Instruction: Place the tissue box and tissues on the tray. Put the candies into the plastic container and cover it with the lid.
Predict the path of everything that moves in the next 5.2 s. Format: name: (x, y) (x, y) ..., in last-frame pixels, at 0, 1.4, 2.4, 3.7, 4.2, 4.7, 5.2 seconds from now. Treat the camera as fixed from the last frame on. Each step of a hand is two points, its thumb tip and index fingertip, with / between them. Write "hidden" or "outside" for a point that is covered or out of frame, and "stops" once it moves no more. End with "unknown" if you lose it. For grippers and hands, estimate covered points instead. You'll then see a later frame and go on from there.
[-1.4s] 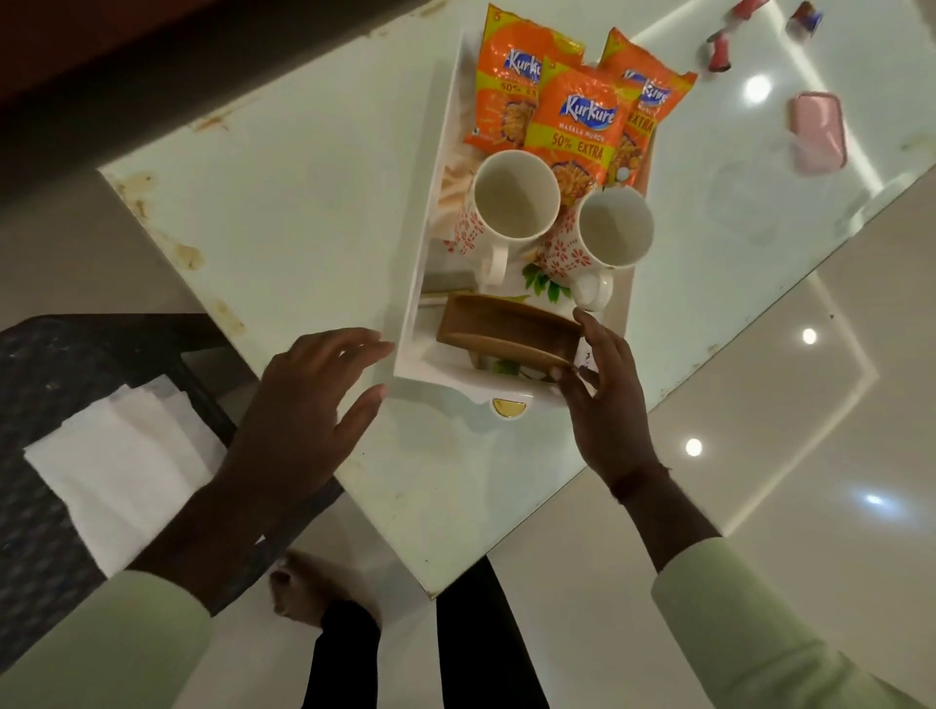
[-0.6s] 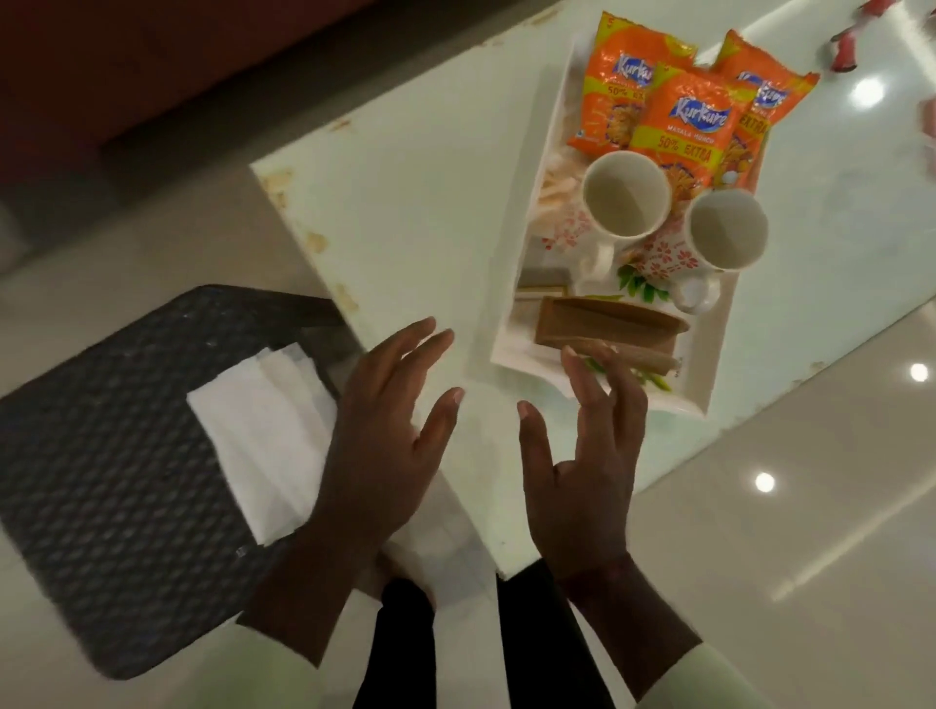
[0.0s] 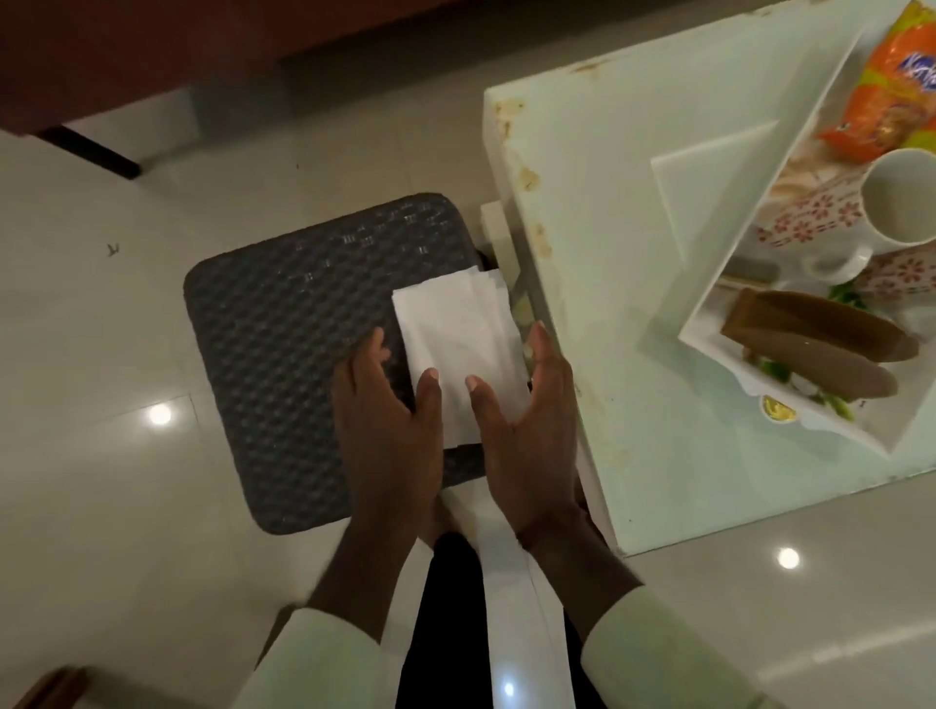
stack of white tissues: (459, 351) (787, 377) outside (841, 250) stops
white serving tray: (834, 263) (834, 263) (834, 263) (834, 263) (834, 263) (836, 258) (852, 216)
left hand: (429, 366)/(370, 333) (721, 355)/(734, 286) (840, 243)/(846, 291) (811, 364)/(769, 331) (780, 417)/(734, 408) (764, 401)/(791, 412) (693, 305)/(725, 298)
right hand: (473, 373)/(538, 320) (826, 408)/(847, 387) outside outside outside outside outside

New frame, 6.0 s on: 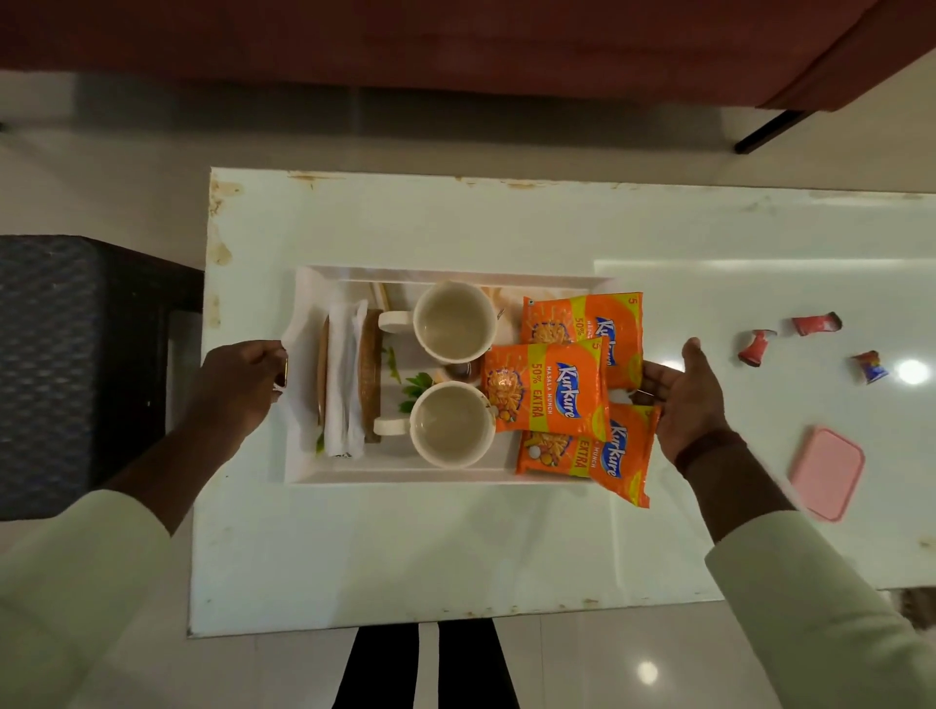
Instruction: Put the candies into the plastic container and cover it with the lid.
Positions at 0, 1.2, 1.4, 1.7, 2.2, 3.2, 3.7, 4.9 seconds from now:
clear plastic container: (718, 487) (718, 487) (718, 487) (718, 487) (718, 487) (718, 487) (734, 458) (756, 456)
left hand: (278, 352)/(293, 358) outside/(606, 642) outside/(803, 641) outside outside (784, 550)/(719, 455) (773, 508)/(725, 414) (744, 516)/(736, 403)
right hand: (686, 342)/(625, 367) outside outside outside outside (803, 336)/(826, 303) (746, 338)/(747, 348) (797, 488)/(835, 438)

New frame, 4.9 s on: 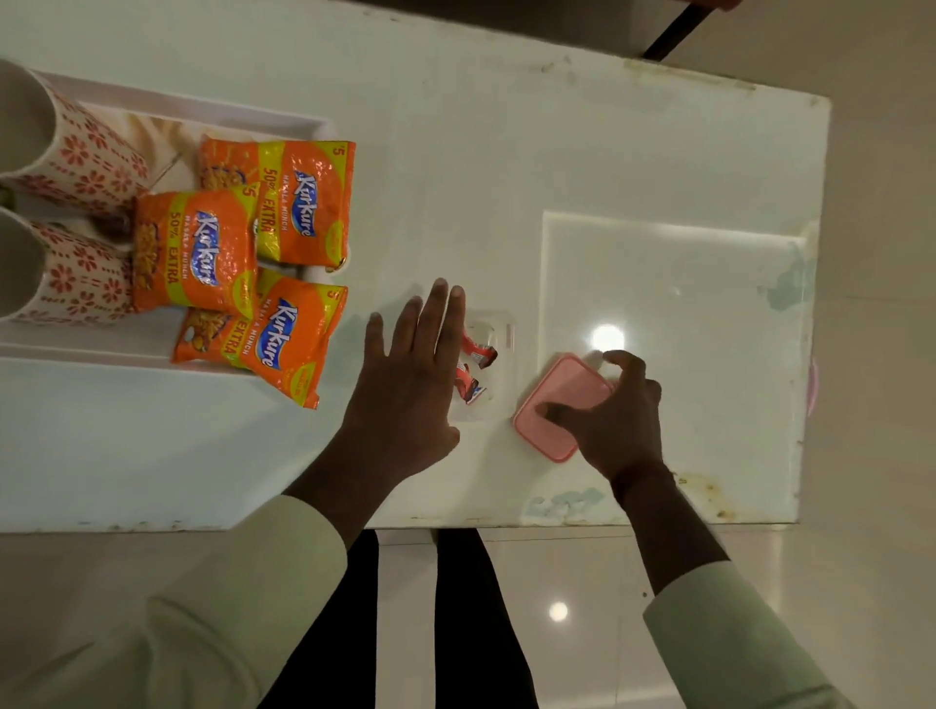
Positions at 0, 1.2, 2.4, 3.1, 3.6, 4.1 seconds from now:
clear plastic container: (480, 363) (478, 366) (485, 371) (483, 376) (478, 368) (408, 313)
pink plastic lid: (563, 406) (493, 349) (486, 362) (483, 366) (476, 358) (398, 302)
left hand: (468, 434)/(453, 293) (460, 371)/(453, 356) (456, 308)/(445, 306) (441, 385)/(433, 384) (439, 390)/(442, 392) (372, 349)/(381, 358)
right hand: (539, 407)/(599, 356) (502, 391)/(511, 379) (516, 331)/(513, 319) (507, 382)/(513, 377) (499, 386)/(504, 395) (431, 330)/(439, 341)

